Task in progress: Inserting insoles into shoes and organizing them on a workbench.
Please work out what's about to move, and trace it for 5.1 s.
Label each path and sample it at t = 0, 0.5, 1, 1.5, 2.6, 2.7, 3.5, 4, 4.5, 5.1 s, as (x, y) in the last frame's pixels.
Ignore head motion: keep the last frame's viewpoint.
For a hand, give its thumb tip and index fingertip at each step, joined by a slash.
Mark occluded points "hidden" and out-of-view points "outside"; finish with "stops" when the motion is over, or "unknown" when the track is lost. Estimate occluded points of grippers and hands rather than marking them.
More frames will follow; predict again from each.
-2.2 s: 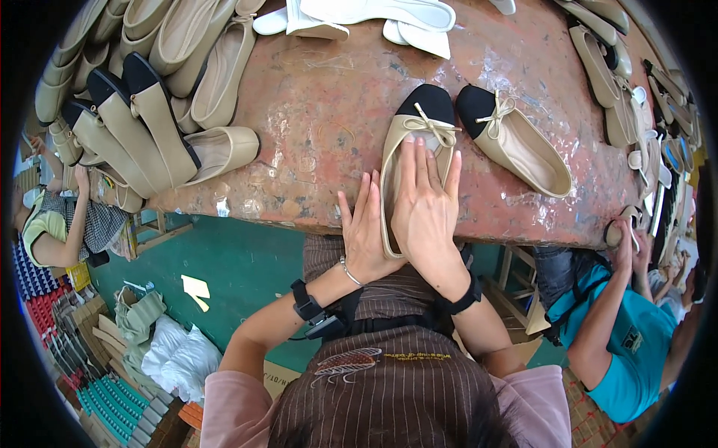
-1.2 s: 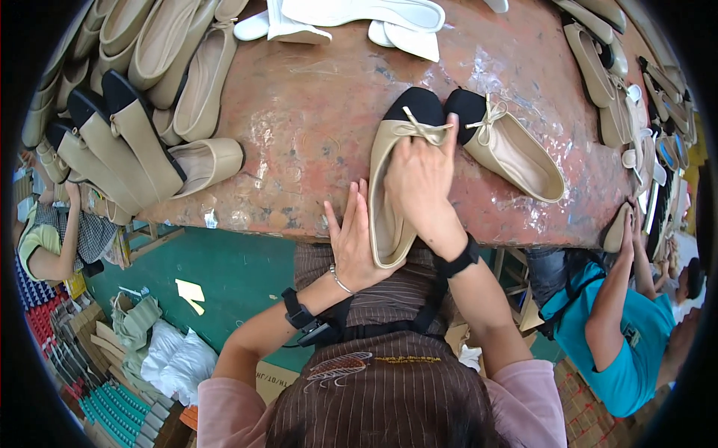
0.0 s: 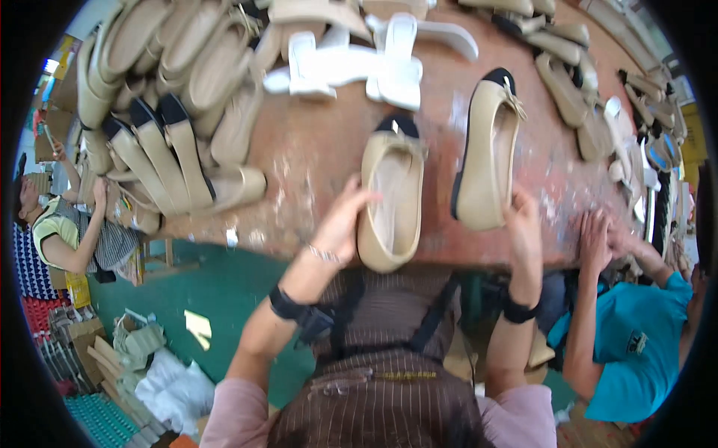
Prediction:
beige flat with black toe and bow: (392, 193) (376, 206) (339, 205) (314, 209) (309, 187) stops
beige flat with black toe and bow: (488, 151) (372, 195) (332, 193) (300, 198) (289, 176) stops
beige flat with black toe and bow: (561, 87) (561, 87) (561, 87) (557, 92) (427, 168) (421, 172) (393, 197) (396, 214) (376, 213) (388, 209)
beige insole with white underside: (353, 65) (353, 65) (353, 65) (353, 65) (347, 78) (334, 81) (482, 71) (516, 159) (429, 180) (395, 217)
left hand: (378, 195)/(380, 179) (371, 218)/(361, 199) (327, 222)/(324, 203) (283, 212)/(291, 206) (412, 212)/(415, 197) (408, 209)/(409, 187) (381, 230)/(375, 215) (381, 238)/(379, 211) (357, 247)/(333, 203) unknown
right hand: (490, 203)/(480, 192) (390, 249)/(396, 224) (418, 241)/(420, 227) (557, 128)/(565, 115) (393, 94)/(392, 79) (387, 102)/(386, 85) (480, 87)/(475, 52) (518, 211)/(528, 189) (454, 212)/(451, 176) (367, 247)/(356, 230)

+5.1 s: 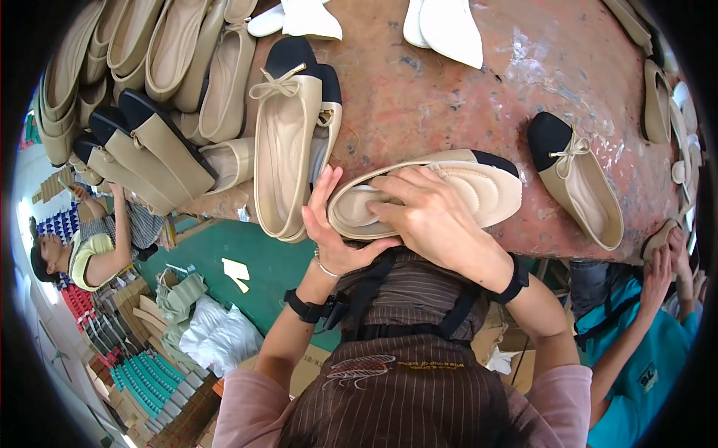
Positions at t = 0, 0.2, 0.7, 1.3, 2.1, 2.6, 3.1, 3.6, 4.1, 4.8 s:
beige flat with black toe and bow: (285, 137) (285, 137) (285, 137) (285, 137) (285, 137) (285, 137) (285, 137) (285, 137) (285, 137) (313, 131)
beige flat with black toe and bow: (421, 195) (420, 194) (424, 196) (432, 175) (453, 163) (450, 159) (451, 160) (417, 173) (289, 138) (296, 118)
beige insole with white underside: (432, 196) (429, 195) (432, 195) (433, 172) (444, 175) (439, 172) (442, 179) (414, 180) (290, 150) hidden
beige flat with black toe and bow: (577, 179) (577, 179) (577, 179) (577, 179) (577, 179) (577, 179) (577, 179) (577, 179) (562, 204) (261, 117)
right hand: (395, 226)/(381, 206) (396, 221)/(382, 203) (386, 232)/(357, 214) (457, 163)/(447, 134) (450, 174)/(448, 129) (445, 167)/(454, 121) (445, 146)/(450, 110) (500, 202)/(477, 173) (559, 251)/(563, 247) (286, 250)/(254, 223)

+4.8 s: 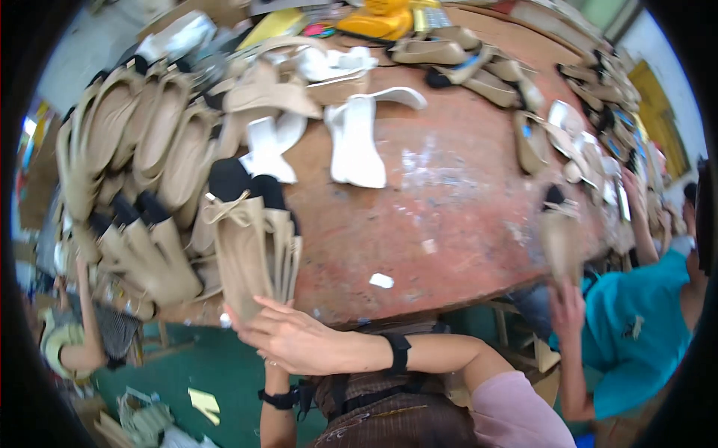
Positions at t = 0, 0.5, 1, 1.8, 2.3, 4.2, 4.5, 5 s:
beige flat with black toe and bow: (291, 260) (277, 245) hidden hidden hidden hidden hidden hidden
beige flat with black toe and bow: (277, 249) (266, 231) hidden hidden hidden hidden hidden hidden
beige flat with black toe and bow: (239, 237) (234, 225) (263, 211) hidden hidden hidden hidden hidden
beige flat with black toe and bow: hidden (443, 228) (303, 118) (239, 208) stops
left hand: (276, 300)/(231, 292) (268, 282)/(214, 279) (291, 269)/(234, 267) (288, 265)/(231, 268) (289, 268)/(234, 269) (291, 267)/(229, 276) stops
right hand: (269, 330)/(245, 307) (483, 243)/(488, 236) (317, 176)/(313, 145) (388, 304)/(390, 254) (385, 327)/(374, 272) unknown

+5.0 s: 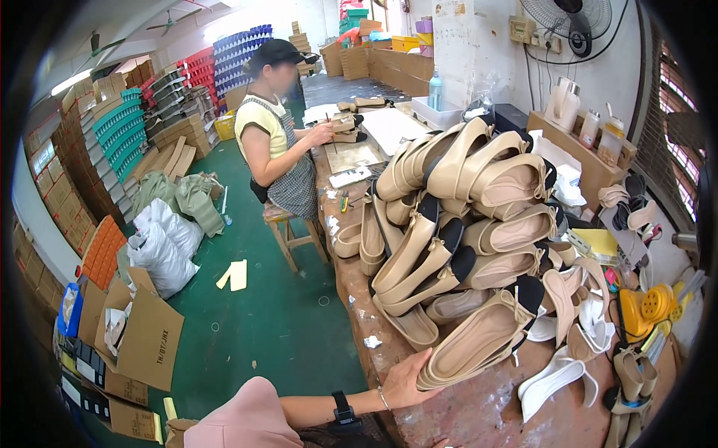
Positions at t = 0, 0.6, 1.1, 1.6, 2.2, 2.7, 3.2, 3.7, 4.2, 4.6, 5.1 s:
beige flat with black toe and bow: hidden hidden hidden (472, 376) (495, 133) hidden hidden hidden (522, 150) (519, 149) (516, 149)
beige flat with black toe and bow: hidden hidden hidden (477, 361) (503, 158) hidden hidden hidden (530, 170) (527, 170) (523, 168)
beige flat with black toe and bow: hidden hidden hidden (479, 343) (503, 181) hidden hidden hidden (531, 193) (527, 191) (523, 189)
beige flat with black toe and bow: hidden hidden hidden (482, 322) (497, 201) hidden hidden hidden (524, 213) (521, 211) (517, 208)
beige flat with black toe and bow: (482, 333) (482, 334) (477, 331) (473, 295) (493, 223) (501, 222) (533, 242) (511, 221) (515, 230) (522, 219) (503, 228)
beige flat with black toe and bow: hidden hidden hidden outside outside outside outside outside outside outside (466, 404)
left hand: (443, 387)/(427, 346) (441, 386)/(429, 347) (440, 388)/(425, 343) (441, 374)/(421, 308) (484, 200)/(477, 141) (505, 205)/(500, 158) (541, 214)/(568, 194) (514, 204)/(520, 162) (513, 209)/(512, 169) (521, 212)/(517, 170) (458, 413)/(474, 375)

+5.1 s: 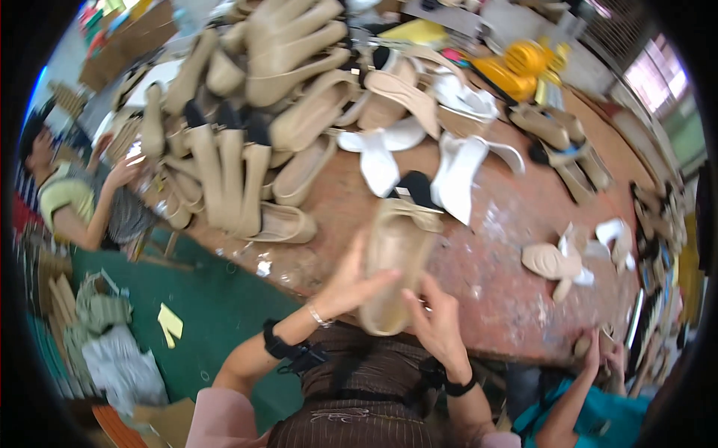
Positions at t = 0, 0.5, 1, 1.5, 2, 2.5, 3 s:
beige flat with black toe and bow: (398, 255) (341, 247) (347, 234) stops
beige insole with white underside: (461, 179) (459, 180) (546, 138) (518, 211) (501, 334) (462, 281) (402, 300)
beige flat with black toe and bow: (538, 127) (538, 127) (547, 124) (532, 193) (467, 273) (384, 300) (392, 300)
left hand: (395, 272)/(378, 224) (316, 262)/(327, 218) (378, 294)/(390, 280) (412, 282)/(417, 259) (431, 293)/(440, 272) (347, 315)/(360, 292) (368, 324)/(324, 274)
right hand: (409, 292)/(412, 274) (443, 199)/(471, 191) (557, 150)/(560, 149) (529, 236)/(532, 224) (492, 351)/(503, 302) (466, 305)/(469, 280) (365, 315)/(359, 299)

